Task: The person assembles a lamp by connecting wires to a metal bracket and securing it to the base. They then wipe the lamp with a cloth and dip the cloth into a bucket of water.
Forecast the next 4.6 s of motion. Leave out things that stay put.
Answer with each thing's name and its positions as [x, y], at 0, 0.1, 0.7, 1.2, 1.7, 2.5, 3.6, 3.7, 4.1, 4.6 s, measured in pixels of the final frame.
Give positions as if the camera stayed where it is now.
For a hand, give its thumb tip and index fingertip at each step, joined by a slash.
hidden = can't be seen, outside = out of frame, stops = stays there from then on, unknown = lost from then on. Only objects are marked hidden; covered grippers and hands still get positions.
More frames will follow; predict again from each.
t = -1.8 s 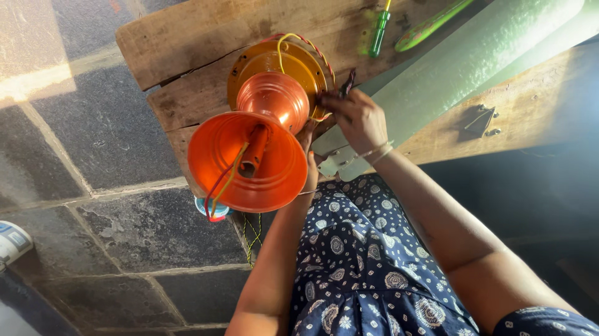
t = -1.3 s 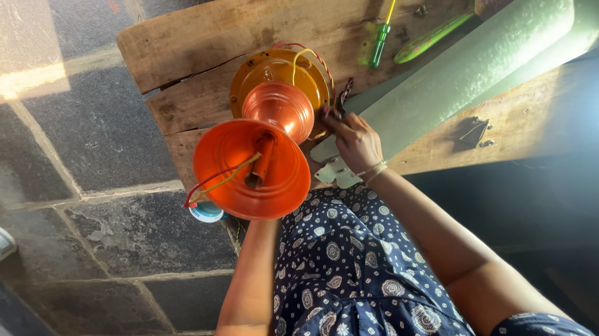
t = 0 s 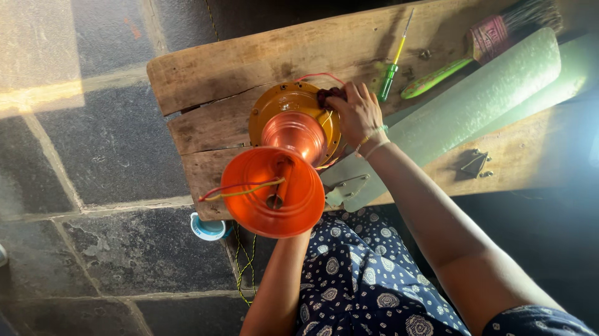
orange and yellow fan motor assembly (lamp-like): [286, 151] [288, 152] [292, 158] [306, 160] [351, 157] [370, 219] [313, 192] [305, 199] [301, 200] [305, 211]
dark maroon cloth: [330, 97] [332, 101] [342, 109] [371, 152] [421, 185] [345, 243] [366, 217] [353, 225] [350, 206] [353, 211]
left hand: [292, 180]/[304, 166] [292, 179]/[304, 165] [319, 186]/[323, 169] [335, 178]/[333, 162] [343, 199]/[341, 177] [353, 238]/[364, 228] [287, 210]/[299, 198] [282, 198]/[296, 184] [281, 194]/[295, 178] [295, 209]/[312, 190]
right hand: [335, 111]/[325, 100] [341, 114]/[330, 104] [353, 121]/[340, 110] [352, 164]/[346, 152] [443, 172]/[430, 158] [361, 288]/[357, 270] [359, 230]/[367, 207] [338, 227]/[350, 210] [344, 213]/[347, 199] [345, 213]/[347, 200]

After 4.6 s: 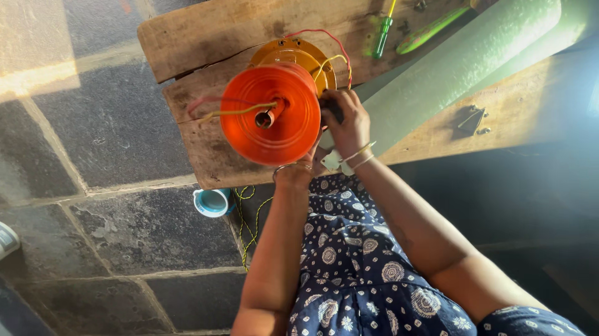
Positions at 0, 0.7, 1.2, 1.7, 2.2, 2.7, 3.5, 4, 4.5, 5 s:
orange and yellow fan motor assembly (lamp-like): [283, 97] [278, 98] [275, 98] [277, 97] [270, 112] [277, 106] [288, 49] stops
dark maroon cloth: [331, 107] [325, 106] [318, 98] [320, 99] [310, 106] [313, 88] [334, 150] [392, 159] [394, 143] [337, 34]
left hand: [279, 119]/[295, 103] [275, 126]/[291, 113] [280, 132]/[293, 121] [280, 126]/[296, 116] [271, 138]/[288, 135] [261, 143]/[261, 141] [287, 151]/[267, 137] [272, 182]/[277, 174] [262, 174]/[268, 165] [293, 152]/[286, 125]
right hand: [324, 112]/[325, 95] [318, 108]/[322, 93] [314, 106]/[315, 91] [314, 103]/[313, 88] [306, 102]/[305, 87] [303, 86]/[302, 73] [338, 149]/[331, 135] [405, 145]/[388, 146] [389, 112]/[389, 117] [314, 62]/[313, 11]

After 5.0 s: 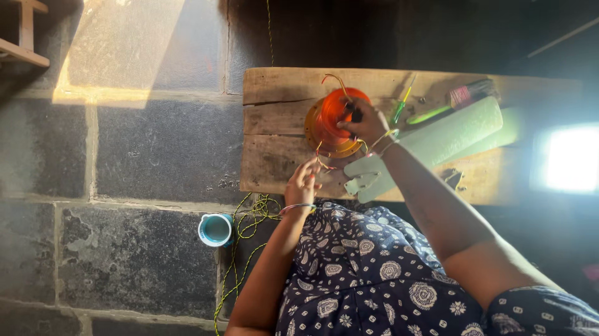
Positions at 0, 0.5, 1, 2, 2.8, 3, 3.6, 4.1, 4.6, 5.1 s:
dark maroon cloth: [354, 114] [350, 128] [337, 140] [470, 130] [518, 244] [514, 239] [479, 210] [473, 216] stops
small metal bracket: [451, 178] [451, 178] [451, 178] [451, 178] [451, 178] [451, 178] [451, 178] [482, 189] [487, 187] [475, 191]
left hand: [311, 179]/[311, 161] [324, 140]/[324, 115] [317, 134]/[312, 115] [278, 145]/[273, 132] [346, 214]/[352, 211] [383, 211]/[389, 209] [439, 212]/[441, 203] [441, 211]/[443, 200] [453, 214]/[451, 204] [441, 209]/[436, 207]
right hand: [340, 123]/[344, 102] [333, 124]/[336, 121] [323, 123]/[322, 123] [498, 79]/[477, 98] [529, 224]/[521, 223] [516, 218]/[512, 216] [472, 215]/[471, 202] [460, 220]/[458, 213] [477, 210]/[482, 207] [476, 222]/[481, 212]

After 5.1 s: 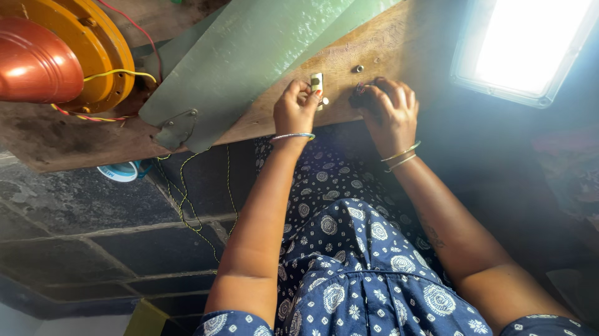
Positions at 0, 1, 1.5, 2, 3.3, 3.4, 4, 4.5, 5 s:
dark maroon cloth: [363, 98] [328, 118] [369, 75] [358, 72] outside outside [120, 327] [133, 318] [106, 318]
small metal bracket: [317, 87] [313, 88] [301, 104] [280, 111] [44, 281] [50, 287] [91, 295] [71, 288] outside
left hand: [318, 96]/[310, 96] [320, 99]/[317, 96] [294, 103]/[291, 85] [272, 98]/[289, 101] [1, 312]/[8, 286] outside [31, 324]/[48, 286] [61, 333]/[27, 275] outside
right hand: [369, 108]/[372, 89] [315, 113]/[314, 99] [366, 63]/[369, 57] [370, 70]/[364, 51] outside outside outside/[98, 312] [98, 321]/[100, 298] [73, 325]/[87, 301]

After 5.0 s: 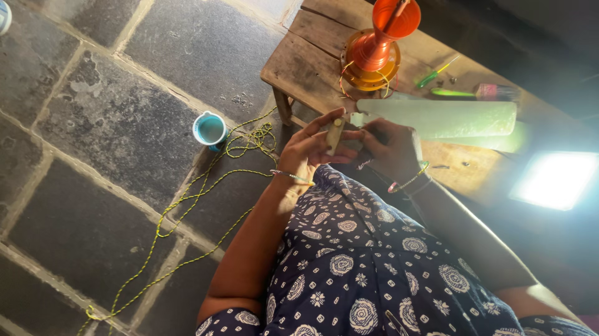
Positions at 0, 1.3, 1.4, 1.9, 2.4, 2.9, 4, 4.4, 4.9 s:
dark maroon cloth: [373, 145] [352, 156] [342, 138] [349, 137] [346, 138] [342, 127] [338, 131] [349, 116] [332, 138]
small metal bracket: [335, 134] [335, 131] [330, 119] [332, 117] [321, 117] [334, 135] [326, 115] [331, 116] [319, 102]
left hand: [325, 137]/[340, 111] [343, 132]/[347, 119] [338, 125]/[346, 111] [340, 118]/[356, 119] [320, 113]/[336, 110] [317, 105]/[353, 130] [321, 102]/[341, 104] [320, 99]/[339, 90] [309, 94]/[324, 97]
right hand: [363, 134]/[364, 133] [355, 148]/[345, 126] [348, 153]/[345, 121] [336, 146]/[352, 134] [341, 145]/[349, 141] [345, 129]/[339, 110] [339, 139]/[332, 123] [347, 98]/[347, 84] [343, 131]/[333, 114]

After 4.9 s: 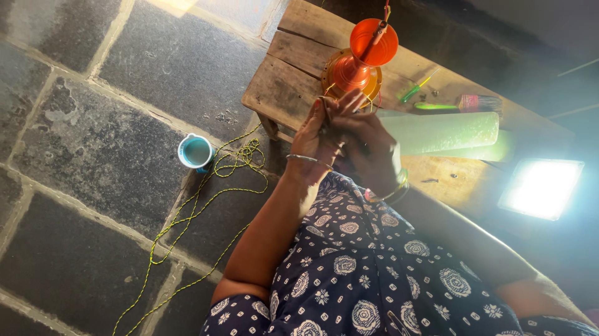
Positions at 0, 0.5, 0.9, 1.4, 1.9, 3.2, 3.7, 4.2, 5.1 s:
dark maroon cloth: [342, 145] [339, 137] [337, 133] [348, 141] [356, 142] [346, 109] [376, 150] [382, 141] [359, 156]
small metal bracket: [327, 112] [327, 113] [329, 110] [333, 122] [345, 111] [334, 104] [348, 126] [349, 130] [350, 116]
left hand: [317, 105]/[332, 107] [315, 105]/[334, 99] [318, 105]/[332, 102] [324, 114]/[335, 113] [352, 119]/[350, 103] [324, 109]/[332, 90] [344, 122]/[351, 114] [329, 121]/[341, 109] [341, 118]/[348, 104]
right hand: [351, 138]/[342, 123] [335, 149]/[334, 121] [337, 147]/[334, 113] [354, 127]/[345, 115] [354, 131]/[355, 121] [344, 140]/[346, 109] [368, 129]/[363, 118] [391, 113]/[380, 111] [357, 132]/[353, 123]

